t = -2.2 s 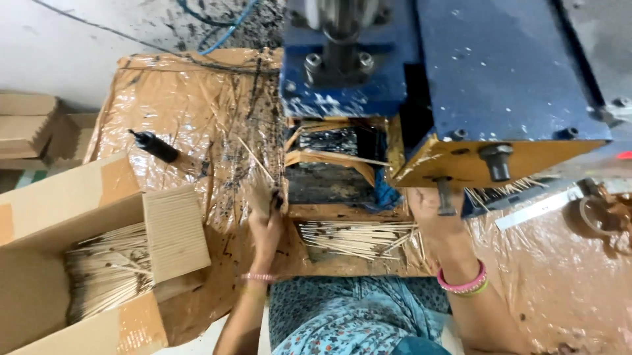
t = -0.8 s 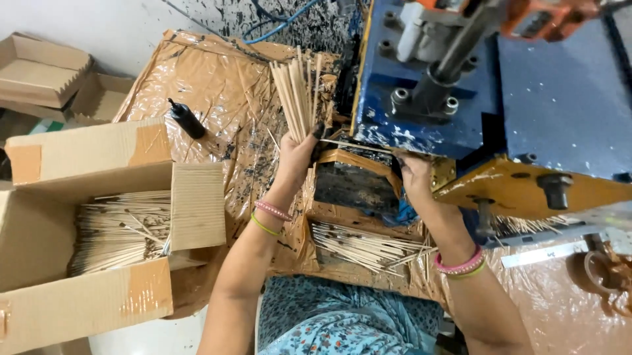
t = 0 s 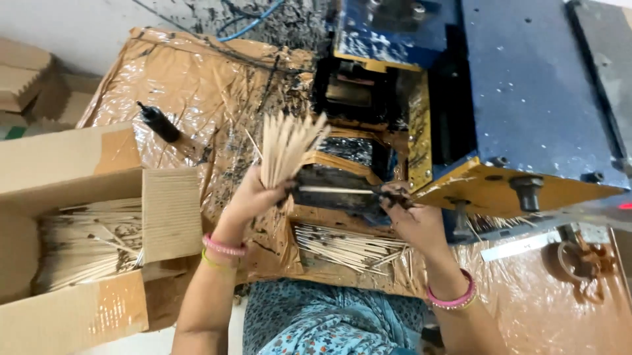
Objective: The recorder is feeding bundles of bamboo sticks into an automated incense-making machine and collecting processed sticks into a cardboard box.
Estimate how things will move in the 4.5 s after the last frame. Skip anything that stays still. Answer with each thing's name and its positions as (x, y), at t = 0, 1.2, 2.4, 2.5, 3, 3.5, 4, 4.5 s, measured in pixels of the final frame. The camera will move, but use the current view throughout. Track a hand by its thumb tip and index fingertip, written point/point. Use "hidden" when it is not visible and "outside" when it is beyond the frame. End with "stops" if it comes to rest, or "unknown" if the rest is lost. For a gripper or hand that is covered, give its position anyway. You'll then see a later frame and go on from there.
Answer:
bundle of bamboo sticks: (286, 150) (245, 188) (260, 115) (244, 148) (309, 175) (277, 88) (241, 146) (345, 208)
single bamboo stick: hidden hidden hidden hidden (350, 196) (326, 133) (375, 152) hidden
left hand: (287, 186)/(295, 180) (276, 205)/(283, 204) (281, 145)/(287, 141) (269, 162)/(275, 157) (295, 205)/(307, 194) (292, 130)/(294, 132) (265, 169)/(273, 168) (328, 225)/(322, 217)
right hand: (386, 201)/(385, 190) (473, 228)/(483, 220) (426, 197)/(426, 188) (479, 216)/(481, 210) (400, 202)/(401, 199) (380, 167)/(375, 149) (430, 196)/(434, 190) (387, 220)/(389, 209)

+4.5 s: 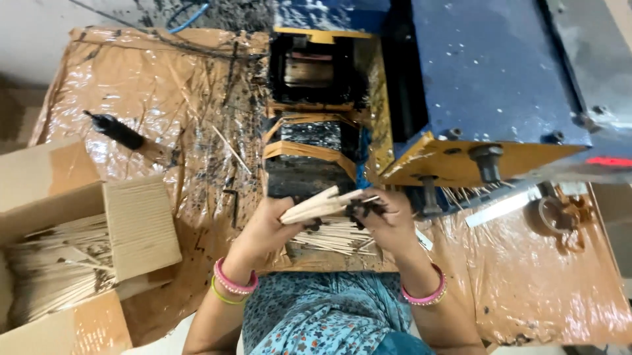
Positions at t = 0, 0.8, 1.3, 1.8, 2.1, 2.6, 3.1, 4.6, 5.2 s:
bundle of bamboo sticks: (316, 206) (235, 96) (223, 225) (220, 100) (234, 91) (180, 168) (279, 181) (307, 209) (228, 84)
single bamboo stick: (346, 205) (305, 138) hidden hidden hidden hidden hidden hidden hidden
single bamboo stick: hidden hidden hidden hidden hidden hidden hidden (343, 199) (284, 126)
left hand: (302, 225)/(294, 219) (258, 135)/(262, 131) (246, 229)/(249, 224) (239, 135)/(245, 131) (254, 131)/(258, 133) (219, 177)/(227, 177) (270, 215)/(282, 198) (286, 219)/(283, 219) (256, 121)/(258, 123)
right hand: (360, 211)/(360, 200) (358, 151)/(358, 150) (442, 198)/(451, 192) (339, 156)/(327, 145) (352, 163)/(349, 155) (444, 175)/(450, 165) (359, 191)/(360, 178) (360, 206)/(359, 193) (355, 154)/(351, 144)

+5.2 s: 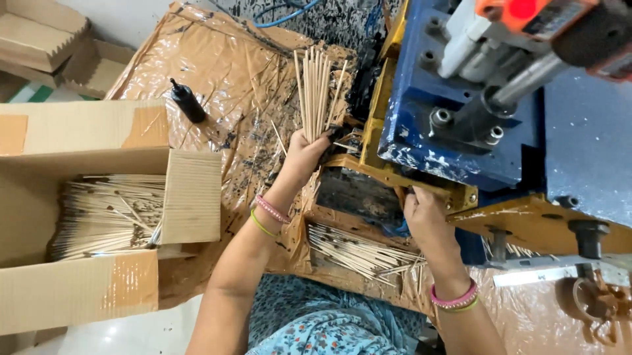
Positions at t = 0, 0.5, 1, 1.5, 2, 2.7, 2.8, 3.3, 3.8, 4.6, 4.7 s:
bundle of bamboo sticks: (315, 97) (264, 156) (352, 193) (312, 94) (276, 207) (306, 109) (309, 93) (333, 86) (287, 191) (316, 94) (316, 96)
single bamboo stick: hidden hidden (380, 218) (353, 145) (425, 166) hidden hidden hidden hidden hidden hidden
single bamboo stick: hidden hidden hidden hidden hidden (360, 161) (359, 148) (376, 145) hidden hidden hidden
single bamboo stick: hidden hidden hidden hidden hidden hidden hidden hidden (336, 187) (357, 145) (368, 151)
left hand: (329, 137)/(330, 139) (290, 183)/(293, 179) (340, 217)/(341, 215) (327, 134)/(327, 141) (289, 220)/(292, 215) (313, 148)/(309, 158) (322, 135)/(320, 142) (339, 129)/(337, 140) (301, 212)/(308, 214) (330, 135)/(333, 139) (331, 134)/(333, 140)
right hand: (414, 192)/(412, 182) (504, 243)/(505, 235) (420, 230)/(421, 220) (414, 188)/(410, 174) (482, 231)/(488, 232) (402, 189)/(395, 177) (406, 173)/(395, 159) (419, 171)/(422, 172) (407, 261)/(407, 243) (416, 187)/(415, 178) (413, 182)/(413, 178)

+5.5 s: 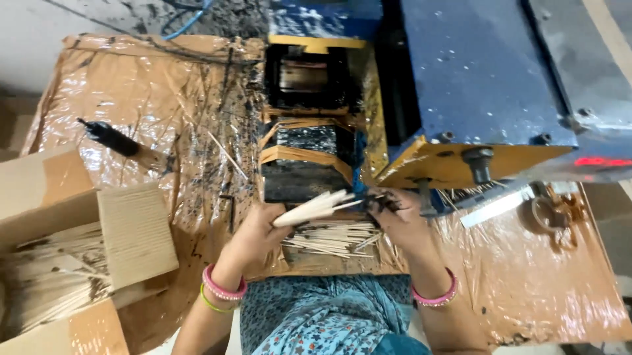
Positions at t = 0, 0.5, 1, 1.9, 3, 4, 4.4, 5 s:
bundle of bamboo sticks: (308, 209) (228, 95) (235, 188) (217, 93) (314, 225) (228, 153) (223, 237) (213, 92)
single bamboo stick: (341, 207) (294, 140) (321, 149) hidden hidden hidden hidden hidden
single bamboo stick: hidden hidden hidden hidden (353, 212) (302, 145) hidden hidden
left hand: (285, 224)/(279, 222) (253, 136)/(255, 144) (239, 181)/(245, 165) (246, 134)/(252, 131) (287, 226)/(282, 233) (246, 170)/(253, 167) (243, 230)/(244, 228) (245, 134)/(247, 144)
right hand: (372, 204)/(370, 197) (347, 160)/(332, 140) (378, 169)/(375, 164) (336, 151)/(328, 139) (369, 216)/(374, 193) (353, 156)/(347, 149) (440, 199)/(446, 184) (334, 148)/(320, 137)

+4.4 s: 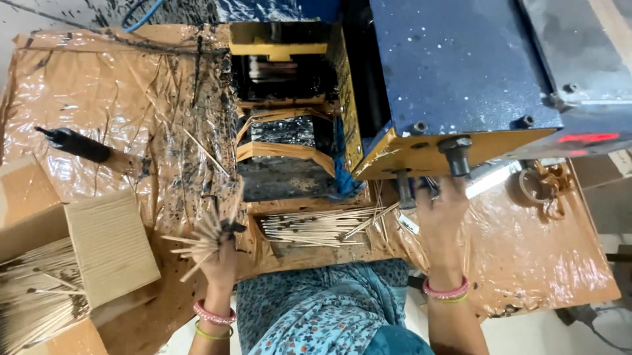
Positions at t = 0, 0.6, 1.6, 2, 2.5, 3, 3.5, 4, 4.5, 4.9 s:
bundle of bamboo sticks: (202, 242) (165, 88) (280, 197) (168, 110) (183, 84) (186, 187) (209, 127) (189, 82) (180, 171) (269, 169)
single bamboo stick: hidden hidden hidden (251, 140) (268, 124) hidden hidden hidden hidden hidden
single bamboo stick: hidden hidden hidden hidden hidden (217, 166) (266, 159) (268, 122) hidden hidden
single bamboo stick: hidden hidden hidden hidden hidden hidden hidden hidden (215, 147) (303, 181)
left hand: (224, 231)/(224, 229) (209, 132)/(213, 143) (261, 213)/(262, 214) (194, 155)/(198, 159) (218, 120)/(225, 128) (215, 199)/(221, 196) (213, 169)/(222, 165) (218, 116)/(225, 128) (209, 188)/(215, 180) (249, 203)/(251, 201)
right hand: (423, 183)/(428, 168) (308, 140)/(291, 130) (394, 194)/(395, 175) (306, 143)/(296, 137) (321, 133)/(313, 118) (450, 173)/(458, 162) (324, 152)/(317, 143) (326, 136)/(321, 129) (453, 170)/(456, 157) (347, 177)/(343, 166)

